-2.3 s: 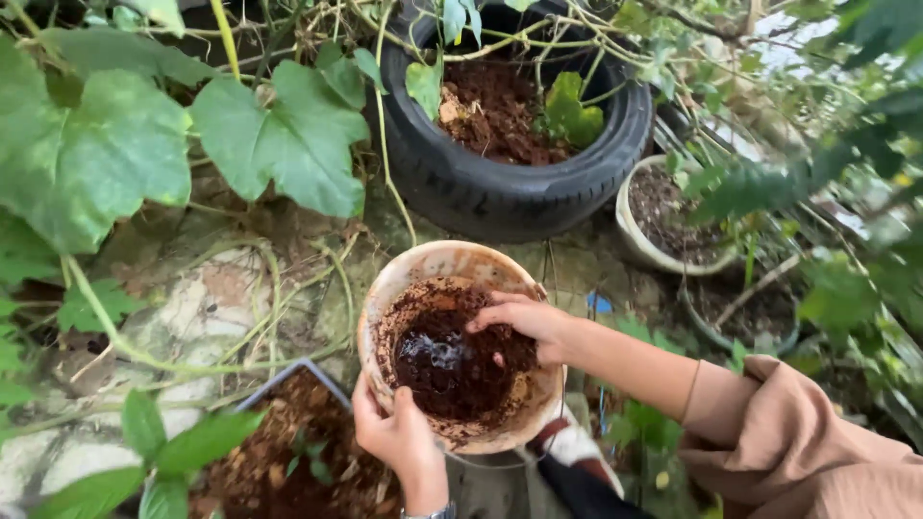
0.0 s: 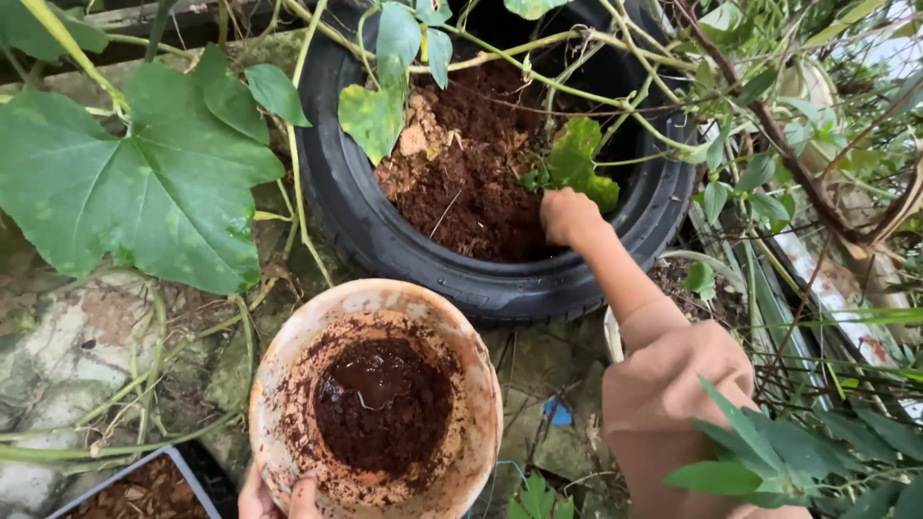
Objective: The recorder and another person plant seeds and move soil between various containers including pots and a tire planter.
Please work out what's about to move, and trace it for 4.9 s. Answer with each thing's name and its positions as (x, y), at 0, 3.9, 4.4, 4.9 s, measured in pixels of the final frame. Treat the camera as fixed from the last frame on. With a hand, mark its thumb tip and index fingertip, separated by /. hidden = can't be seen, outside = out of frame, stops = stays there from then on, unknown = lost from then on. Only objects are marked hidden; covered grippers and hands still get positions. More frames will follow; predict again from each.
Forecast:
stained orange plastic bucket: (376, 404) (368, 397) (375, 393) (390, 439)
left hand: (303, 473)/(263, 451) (312, 479)/(273, 454) (315, 463)/(267, 440) (319, 496)/(277, 463)
right hand: (551, 235)/(547, 227) (505, 138)/(503, 126) (327, 411)/(288, 372) (369, 455)/(365, 411)

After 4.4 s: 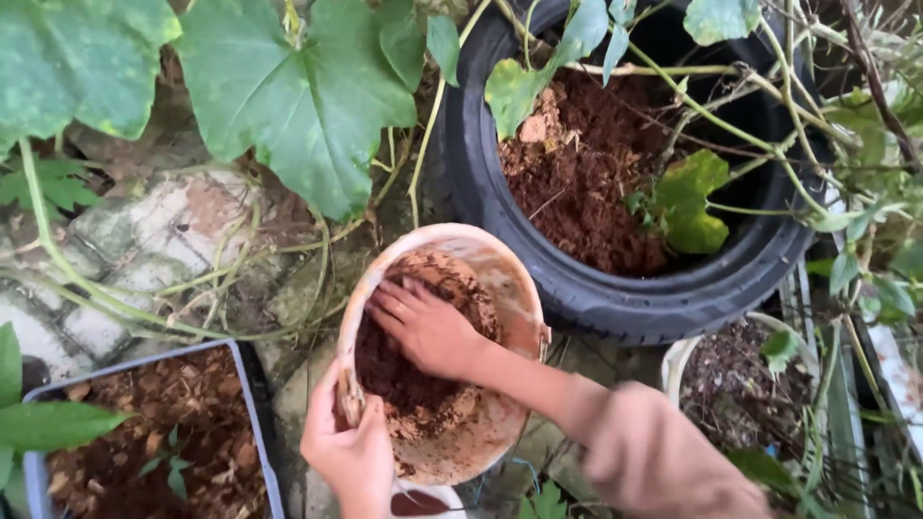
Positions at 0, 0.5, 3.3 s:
stained orange plastic bucket: (441, 353) (443, 399) (388, 393)
left hand: (375, 396)/(342, 362) (370, 426)/(343, 385) (319, 444)/(297, 414)
right hand: (393, 355)/(371, 310) (409, 410)/(414, 370) (550, 142)/(546, 123)

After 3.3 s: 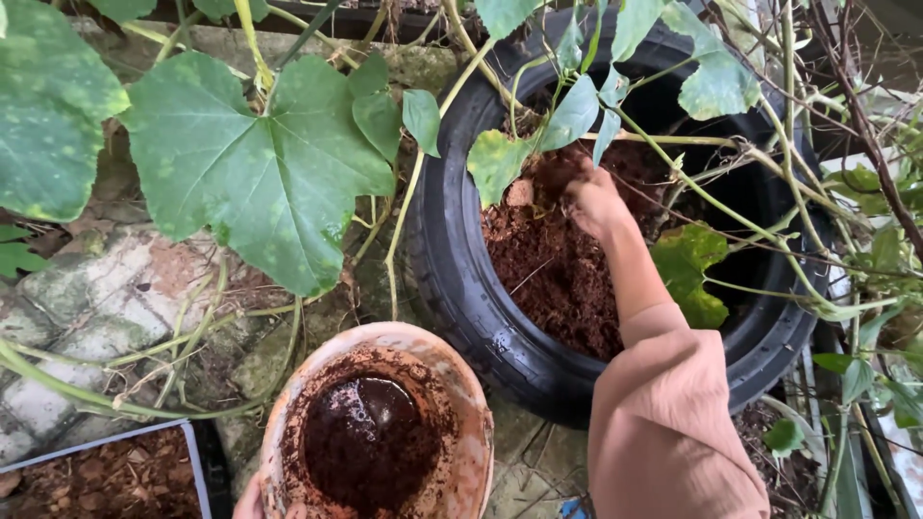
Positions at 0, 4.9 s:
right hand: (565, 181)/(561, 160) (514, 193)/(535, 158)

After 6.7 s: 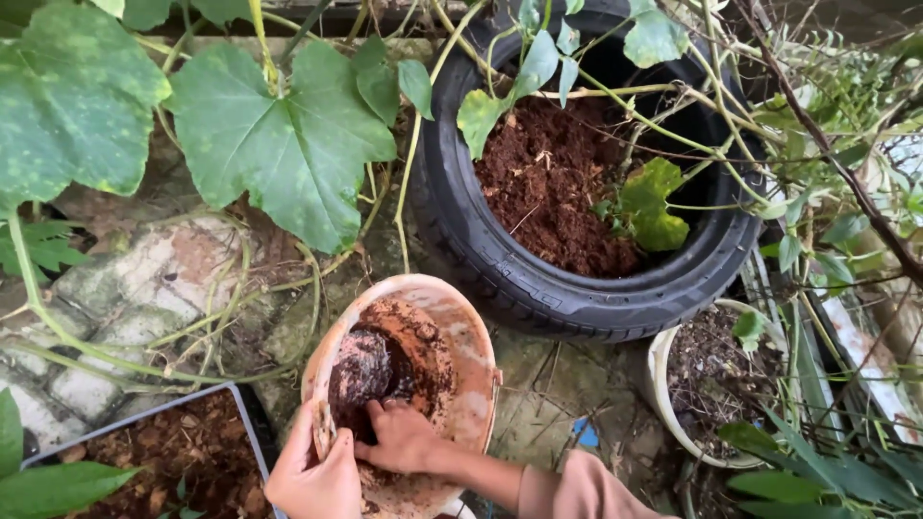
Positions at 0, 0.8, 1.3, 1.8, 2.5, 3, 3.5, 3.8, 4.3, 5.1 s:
stained orange plastic bucket: (399, 396) (410, 378) (412, 374) (396, 384) (381, 390) (362, 406) (360, 401) (370, 386) (399, 355) (362, 379)
left hand: (344, 428)/(312, 397) (340, 420)/(301, 393) (340, 414)/(301, 390) (329, 419)/(303, 389) (315, 434)/(292, 401) (293, 460)/(265, 430) (293, 452)/(265, 422) (303, 436)/(277, 406) (324, 395)/(296, 364) (287, 434)/(252, 399)
right hand: (351, 442)/(379, 406) (418, 398)/(408, 380) (506, 338)/(484, 320) (578, 244)/(586, 235) (563, 207)/(562, 196) (495, 165)/(495, 152) (504, 197)/(474, 182) (496, 192)/(499, 195) (382, 374)/(377, 320) (320, 397)/(336, 360)

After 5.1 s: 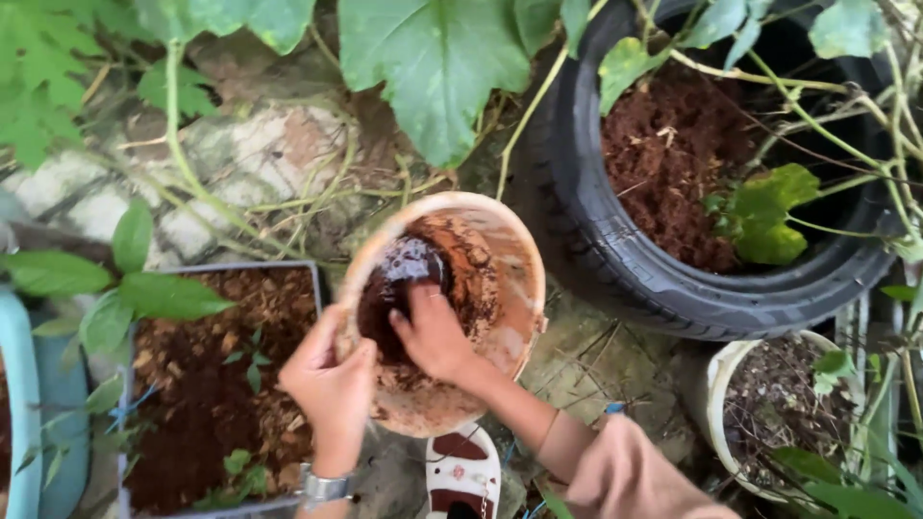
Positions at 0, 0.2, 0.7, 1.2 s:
stained orange plastic bucket: (440, 313) (446, 322) (294, 369) outside
left hand: (365, 342)/(344, 302) (391, 349)/(372, 313) (228, 402)/(174, 354) unknown
right hand: (390, 322)/(409, 293) (368, 322)/(386, 300) (276, 347)/(273, 333) outside

